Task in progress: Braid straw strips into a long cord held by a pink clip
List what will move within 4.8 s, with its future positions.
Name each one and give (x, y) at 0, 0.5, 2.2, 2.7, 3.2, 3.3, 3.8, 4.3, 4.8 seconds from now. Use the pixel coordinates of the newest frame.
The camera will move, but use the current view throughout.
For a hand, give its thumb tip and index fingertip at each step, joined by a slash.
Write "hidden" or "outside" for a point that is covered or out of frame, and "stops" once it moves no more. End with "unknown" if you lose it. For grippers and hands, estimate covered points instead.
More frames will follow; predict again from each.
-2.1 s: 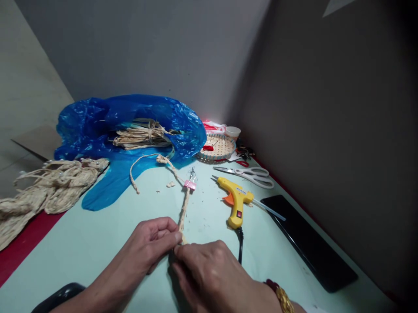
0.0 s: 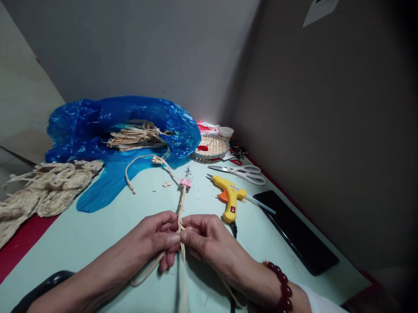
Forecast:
left hand: (185, 235)/(183, 234) (180, 226)/(175, 241) (179, 238)/(169, 257) unknown
right hand: (174, 232)/(171, 248) (179, 238)/(181, 241) (180, 232)/(184, 247) (179, 233)/(174, 249) (176, 239)/(173, 250) (176, 238)/(172, 250) (181, 236)/(184, 231) (186, 246)/(189, 259) (170, 270)/(173, 271)

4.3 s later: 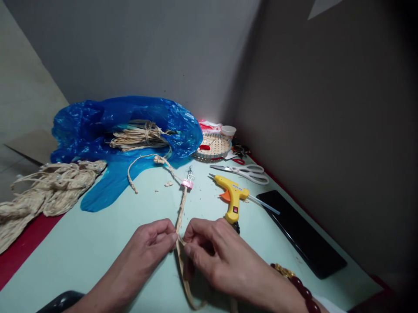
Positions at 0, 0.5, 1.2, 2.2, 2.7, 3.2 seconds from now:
left hand: (183, 238)/(174, 249) (183, 235)/(175, 254) (182, 238)/(176, 259) unknown
right hand: (188, 246)/(191, 259) (172, 270)/(175, 270) (183, 235)/(182, 249) (179, 244)/(175, 257) (180, 243)/(182, 239) (192, 246)/(190, 263)

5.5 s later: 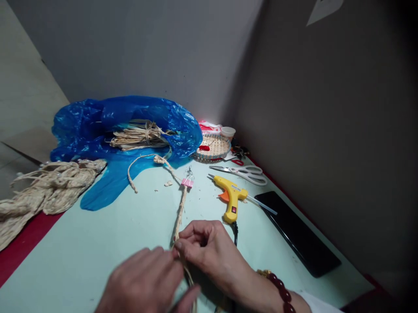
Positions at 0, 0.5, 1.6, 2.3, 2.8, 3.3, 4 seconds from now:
right hand: (176, 246)/(178, 251) (180, 246)/(181, 254) (174, 258)/(178, 258) (179, 246)/(179, 264) (180, 250)/(177, 272) (177, 257)/(194, 274) (185, 252)/(186, 275)

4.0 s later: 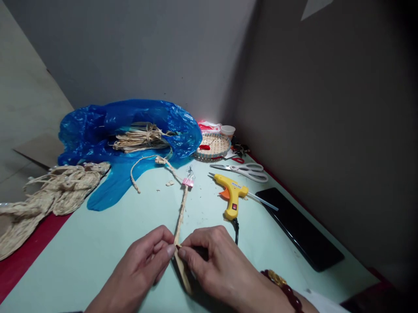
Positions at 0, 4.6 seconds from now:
braided straw cord: (184, 200) (180, 192)
left hand: (180, 241)/(173, 257) (156, 231)/(146, 240)
right hand: (187, 248)/(188, 270) (189, 172)/(190, 180)

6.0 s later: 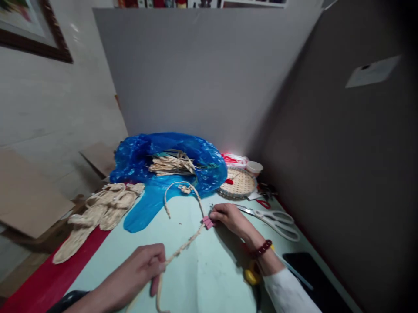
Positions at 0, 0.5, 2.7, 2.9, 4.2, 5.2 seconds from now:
braided straw cord: (195, 235) (195, 226) (193, 225) (191, 224) (220, 198) (221, 199)
left hand: (170, 263)/(163, 272) (161, 241)/(151, 253) (156, 237)/(149, 251) (155, 235)/(147, 246) (200, 220)/(198, 226) (212, 228)/(203, 239)
right hand: (212, 215)/(216, 223) (212, 216)/(217, 223) (210, 196)/(209, 198) (206, 209)/(205, 210) (211, 214)/(223, 211) (219, 226)/(216, 219)

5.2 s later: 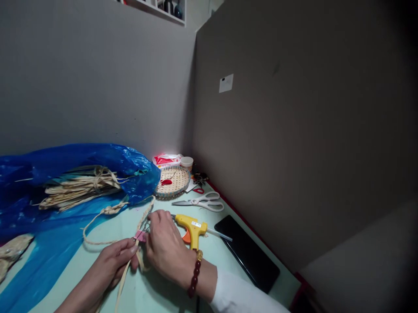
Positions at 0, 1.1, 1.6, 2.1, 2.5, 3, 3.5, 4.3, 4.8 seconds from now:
left hand: (143, 243)/(136, 261) (147, 245)/(144, 259) (140, 249)/(142, 261) (141, 279)/(155, 270) (146, 273)/(151, 281) (149, 252)/(148, 254) (150, 243)/(142, 256) (147, 250)/(147, 257) (148, 249)/(147, 255)
right hand: (149, 237)/(146, 231) (152, 246)/(151, 253) (149, 244)/(150, 252) (151, 248)/(149, 253) (148, 251)/(147, 254) (150, 249)/(148, 254) (155, 250)/(156, 258) (140, 267)/(143, 267) (148, 251)/(147, 259)

